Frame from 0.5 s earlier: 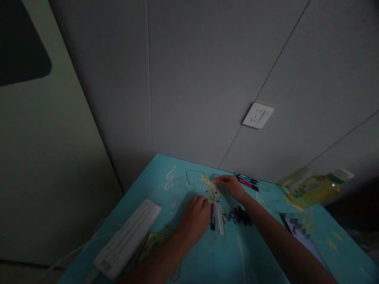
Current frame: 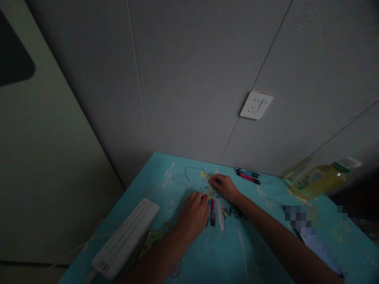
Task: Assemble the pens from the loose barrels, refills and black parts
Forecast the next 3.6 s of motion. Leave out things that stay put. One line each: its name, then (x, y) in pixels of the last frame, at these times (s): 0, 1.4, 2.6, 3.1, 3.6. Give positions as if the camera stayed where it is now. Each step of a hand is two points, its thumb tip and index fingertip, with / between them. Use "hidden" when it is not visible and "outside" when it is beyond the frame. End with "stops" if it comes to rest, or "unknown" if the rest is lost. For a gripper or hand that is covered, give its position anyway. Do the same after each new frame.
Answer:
red pen barrel: hidden (227, 218) (226, 219) (225, 221) (216, 206)
black pen grip section: hidden (235, 219) (236, 218) (236, 220) (226, 203)
left hand: (209, 206)/(210, 202) (219, 218)/(225, 213) (217, 220)/(219, 218) (217, 220)/(217, 222) (212, 207)/(208, 218)
right hand: (211, 183)/(210, 183) (244, 222)/(236, 221) (247, 222)/(243, 218) (248, 222)/(242, 218) (252, 217)/(244, 212)

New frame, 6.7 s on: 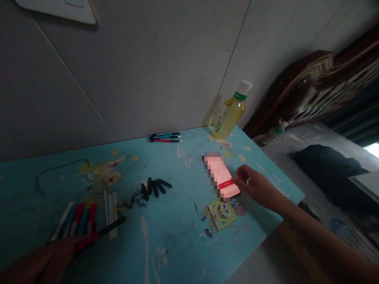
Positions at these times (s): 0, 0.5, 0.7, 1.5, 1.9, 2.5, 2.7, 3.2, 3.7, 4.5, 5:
red pen barrel: hidden (89, 251) (97, 241) (99, 246) (99, 254) (97, 255) (103, 253) (105, 257) (107, 256) hidden hidden
black pen grip section: hidden hidden (118, 231) (116, 234) (112, 245) (114, 244) (119, 242) (117, 245) (117, 248) (137, 216) (146, 201)
right hand: (233, 181)/(237, 182) (107, 247)/(121, 237) (113, 233)/(127, 238) (119, 245)/(115, 234) (111, 254)/(108, 245) (115, 252)/(106, 243) (113, 258)/(114, 244) (111, 262)/(108, 257) (116, 256)/(113, 254) (136, 225)/(126, 223) (150, 203)/(149, 192)

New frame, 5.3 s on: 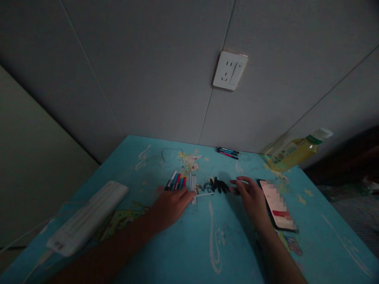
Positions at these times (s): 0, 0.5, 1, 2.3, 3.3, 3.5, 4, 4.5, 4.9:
black pen grip section: (233, 182) (239, 180) (231, 184) (209, 195) (228, 186) stops
white pen refill: (204, 195) (204, 195) (204, 194) (201, 185) (193, 177) (193, 177) (190, 178) (191, 184) (191, 184)
left hand: (189, 199)/(194, 195) (190, 200)/(194, 197) (190, 198)/(194, 195) (186, 193)/(189, 190) (179, 191)/(189, 181) (179, 190)/(187, 180) (176, 191)/(186, 179) (193, 206)/(196, 199) (191, 207)/(197, 201)
right hand: (238, 182)/(236, 179) (233, 176)/(232, 176) (235, 182)/(234, 179) (215, 200)/(210, 191) (233, 185)/(230, 180) (233, 186)/(230, 181) stops

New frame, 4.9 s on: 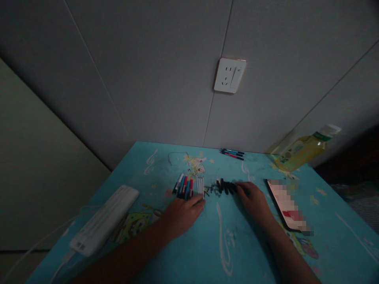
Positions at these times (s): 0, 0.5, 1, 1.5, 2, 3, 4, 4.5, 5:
left hand: (199, 209)/(205, 202) (198, 207)/(203, 203) (196, 206)/(202, 202) (197, 205)/(200, 200) (198, 205)/(209, 190) (201, 205)/(203, 190) (193, 196)/(194, 185) (177, 175)/(180, 171) (181, 183)/(182, 185)
right hand: (240, 187)/(236, 184) (239, 188)/(235, 185) (239, 188)/(235, 185) (239, 188)/(235, 185) (227, 200)/(222, 191) (203, 216)/(198, 215) (202, 218)/(198, 220) (209, 215)/(203, 217) (244, 162)/(244, 158)

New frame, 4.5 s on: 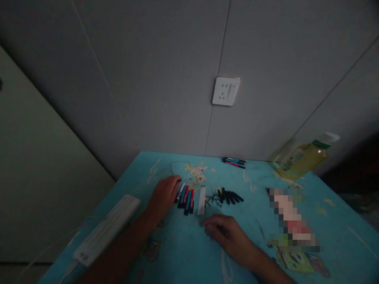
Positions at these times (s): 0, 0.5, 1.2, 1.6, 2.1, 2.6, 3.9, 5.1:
red pen barrel: (234, 165) (234, 165) (236, 166) (195, 194) (199, 214) hidden (195, 203) (202, 217)
black pen grip section: (241, 167) (241, 167) (245, 171) (204, 199) (206, 214) (206, 211) (202, 201) (208, 216)
left hand: (178, 184)/(181, 180) (183, 192)/(183, 195) (181, 189)/(187, 182) (192, 202)/(201, 194) (197, 218)/(204, 214) (195, 215)/(204, 207) (195, 206)/(198, 202) (204, 220)/(204, 221)
right hand: (210, 226)/(204, 228) (245, 171)/(245, 166) (250, 173)/(248, 171) (212, 204)/(208, 197) (211, 220)/(214, 218) (212, 219)/(207, 207) (218, 186)/(216, 189) (211, 218)/(210, 219)

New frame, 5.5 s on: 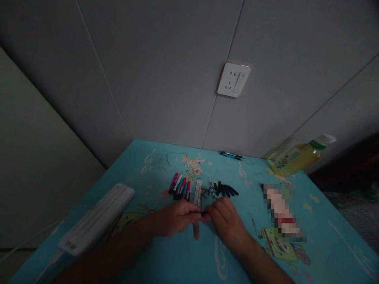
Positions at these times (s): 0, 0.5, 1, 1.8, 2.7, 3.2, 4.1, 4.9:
red pen barrel: (198, 214) (198, 205) (200, 210) (196, 210) (199, 208) (196, 202) (192, 193) (188, 191)
black pen grip section: (204, 214) (203, 206) (204, 211) (200, 210) (203, 208) (202, 207) (232, 185) (239, 182)
left hand: (202, 217)/(203, 228) (193, 206)/(199, 202) (197, 212)/(197, 214) (197, 213)/(192, 209) (197, 209)/(195, 207) (197, 207)/(197, 204) (186, 195)/(193, 191) (185, 193)/(191, 187)
right hand: (207, 217)/(204, 214) (204, 210)/(205, 207) (207, 213)/(211, 214) (205, 212)/(202, 212) (205, 213)/(201, 208) (206, 211)/(199, 203) (230, 188)/(225, 184) (238, 186)/(236, 179)

